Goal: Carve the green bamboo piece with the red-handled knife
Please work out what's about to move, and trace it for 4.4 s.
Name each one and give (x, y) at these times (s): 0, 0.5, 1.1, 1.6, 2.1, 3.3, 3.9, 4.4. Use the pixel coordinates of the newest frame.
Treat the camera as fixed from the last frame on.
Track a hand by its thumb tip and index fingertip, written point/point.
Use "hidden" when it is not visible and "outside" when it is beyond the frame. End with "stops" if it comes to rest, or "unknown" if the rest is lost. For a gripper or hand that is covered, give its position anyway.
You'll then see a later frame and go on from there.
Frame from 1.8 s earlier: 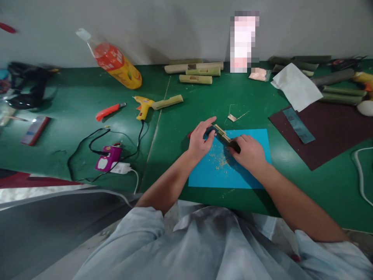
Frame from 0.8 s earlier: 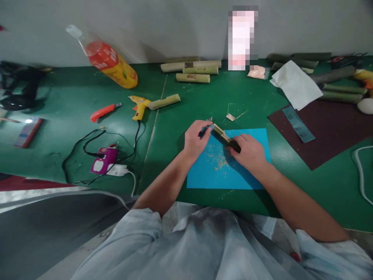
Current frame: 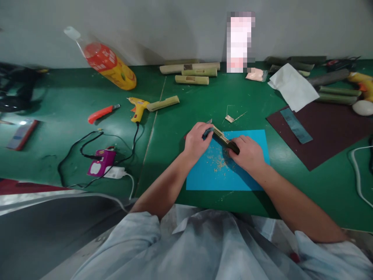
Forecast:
small dark folded sandpaper strip: (207, 133) (207, 135) (207, 133) (207, 133) (207, 133) (210, 136) (208, 135) (202, 141)
left hand: (211, 131)/(214, 127) (211, 133)/(214, 126) (212, 130)/(215, 126) (212, 130)/(214, 126) (209, 127)/(208, 120) (213, 135)/(217, 129) (213, 134)/(217, 128) (206, 140)/(208, 134)

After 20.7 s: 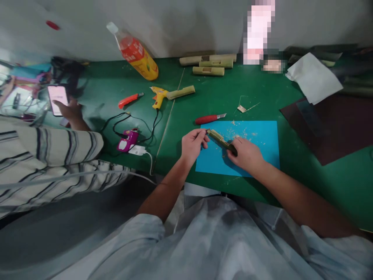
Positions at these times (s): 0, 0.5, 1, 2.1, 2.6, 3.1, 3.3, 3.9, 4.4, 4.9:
left hand: (205, 130)/(208, 133) (210, 135)/(213, 132) (207, 131)/(210, 132) (218, 141)/(221, 138) (217, 141)/(220, 138) (214, 138)/(217, 136) (214, 138)/(217, 135) (209, 131)/(208, 126) (213, 131)/(211, 131) (210, 132)/(210, 130)

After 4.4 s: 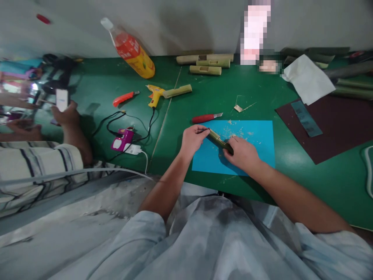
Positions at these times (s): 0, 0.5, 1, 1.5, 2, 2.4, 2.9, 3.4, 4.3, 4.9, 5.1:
green bamboo piece with carved slot: (220, 142) (221, 142) (221, 141) (220, 141) (222, 142) (220, 142) (220, 141) (220, 142) (225, 139) (228, 138) (230, 138)
small dark folded sandpaper strip: (202, 130) (202, 132) (203, 137) (204, 138) hidden hidden hidden hidden (212, 92) (204, 121) (211, 126)
left hand: (210, 130)/(207, 130) (207, 131)/(206, 129) (209, 135)/(209, 131) (208, 136)/(210, 133) (211, 137)/(213, 135) (214, 138)/(215, 136) (213, 139)/(215, 137) (214, 139)/(215, 138) (211, 83)/(216, 95) (212, 116)/(215, 117) (219, 122)/(221, 122)
right hand: (225, 149)/(228, 148) (226, 149)/(228, 148) (226, 149)/(228, 147) (225, 149)/(228, 148) (225, 149)/(228, 148) (225, 149)/(228, 148) (225, 149)/(228, 148) (225, 149)/(228, 148) (230, 145)/(233, 142) (234, 146)/(236, 142) (234, 145)/(236, 141)

